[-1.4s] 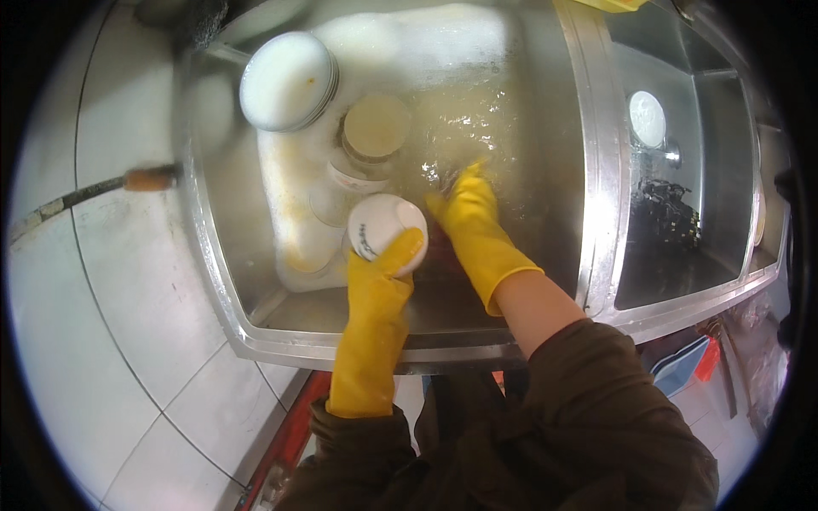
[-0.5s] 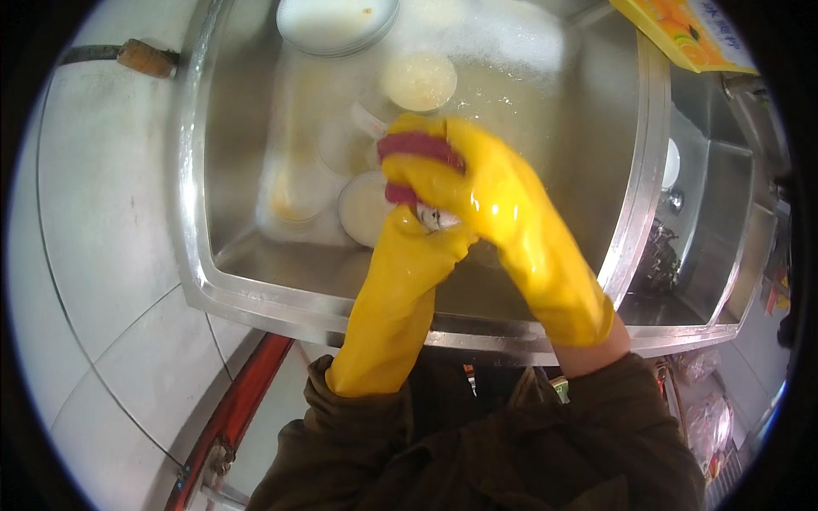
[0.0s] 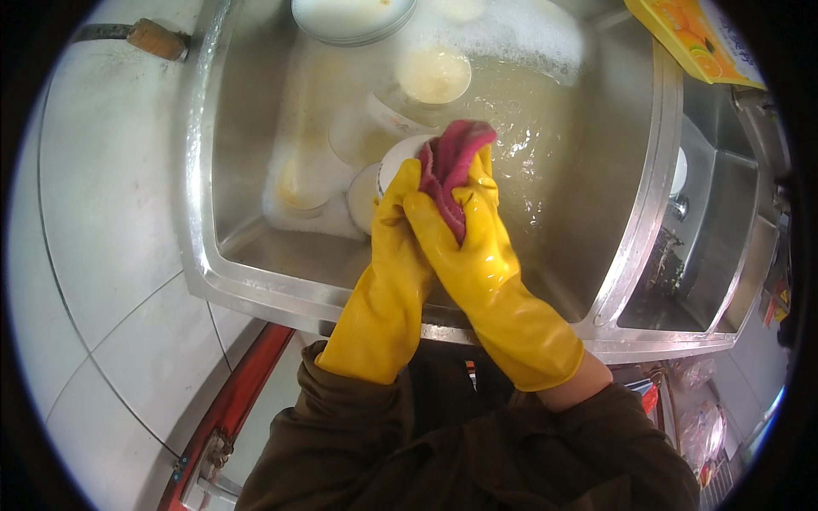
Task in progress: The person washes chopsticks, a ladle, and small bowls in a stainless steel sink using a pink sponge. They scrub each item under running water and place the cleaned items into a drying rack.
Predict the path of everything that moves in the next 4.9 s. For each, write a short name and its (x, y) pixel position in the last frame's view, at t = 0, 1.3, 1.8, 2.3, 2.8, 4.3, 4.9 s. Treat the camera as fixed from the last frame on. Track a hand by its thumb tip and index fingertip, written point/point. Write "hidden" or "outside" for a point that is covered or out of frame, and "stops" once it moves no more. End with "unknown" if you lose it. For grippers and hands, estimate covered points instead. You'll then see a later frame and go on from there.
small white bowl with dark pattern: (412, 172) (452, 184) (477, 161) (466, 174) (490, 162) (477, 155) (639, 134)
pink sponge cloth: (452, 169) (482, 165) (515, 121) (510, 176) (502, 167) (475, 214) (475, 214)
left hand: (412, 170)/(433, 143) (445, 168)/(443, 143) (455, 200)/(454, 188) (465, 171)/(455, 158) (488, 156)/(489, 126) (525, 164)/(520, 108) (452, 226)/(431, 133)
right hand: (431, 175)/(453, 169) (459, 128)/(444, 124) (512, 114)/(516, 123) (504, 173)/(503, 173) (501, 148)/(502, 149) (517, 152)/(492, 145) (656, 141)/(649, 141)

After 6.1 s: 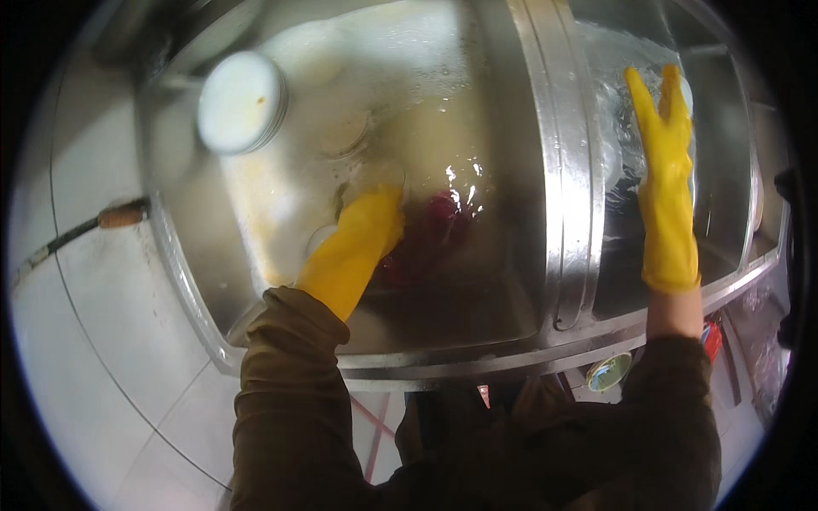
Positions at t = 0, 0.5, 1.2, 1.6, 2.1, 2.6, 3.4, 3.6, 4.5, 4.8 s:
pink sponge cloth: (435, 227) (438, 219) (358, 204) (384, 192) (364, 205) (282, 261) (385, 209) (436, 180) (342, 233) (361, 184)
white ceramic bowl: (376, 187) (360, 269) (345, 244) (345, 242) (352, 236) (351, 259) (337, 245) (329, 249) (345, 247) (396, 238)
left hand: (406, 212)/(396, 195) (383, 275)/(367, 244) (379, 249)/(367, 230) (380, 246)/(370, 233) (388, 246)/(378, 233) (394, 263)/(370, 211) (311, 247)/(329, 215) (322, 255)/(323, 221) (322, 246)/(330, 211) (420, 273)/(400, 229)
right hand: (627, 80)/(661, 71) (437, 193)/(450, 172) (398, 173)/(429, 132) (408, 175)/(416, 155) (410, 168)/(407, 176) (313, 235)/(309, 223) (379, 160)/(395, 128) (425, 159)/(438, 127) (323, 158)/(335, 165) (365, 132)/(363, 133)

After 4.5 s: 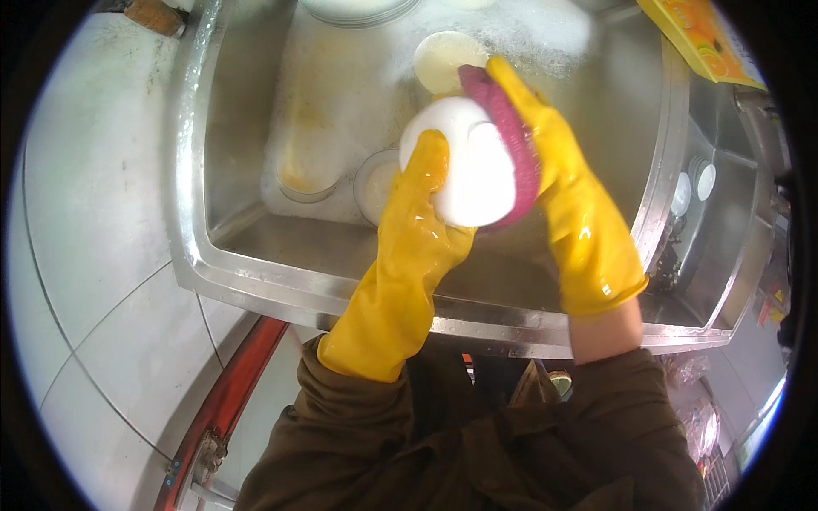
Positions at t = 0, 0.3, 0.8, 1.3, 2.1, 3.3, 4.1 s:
pink sponge cloth: (509, 141) (542, 107) (511, 192) (466, 143) (480, 186) (467, 206) (489, 212)
white ceramic bowl: (460, 162) (505, 179) (442, 163) (459, 190) (463, 185) (473, 182) (710, 156)
left hand: (449, 146)/(437, 121) (508, 224)/(494, 174) (443, 190)/(411, 142) (452, 187)/(445, 137) (453, 188)/(430, 129) (473, 171)/(441, 122) (467, 149)/(470, 89)
right hand: (498, 63)/(471, 80) (545, 69)/(508, 69) (496, 174)/(503, 173) (458, 146)/(436, 101) (474, 154)/(470, 144) (462, 170)/(458, 161) (713, 175)/(715, 168)

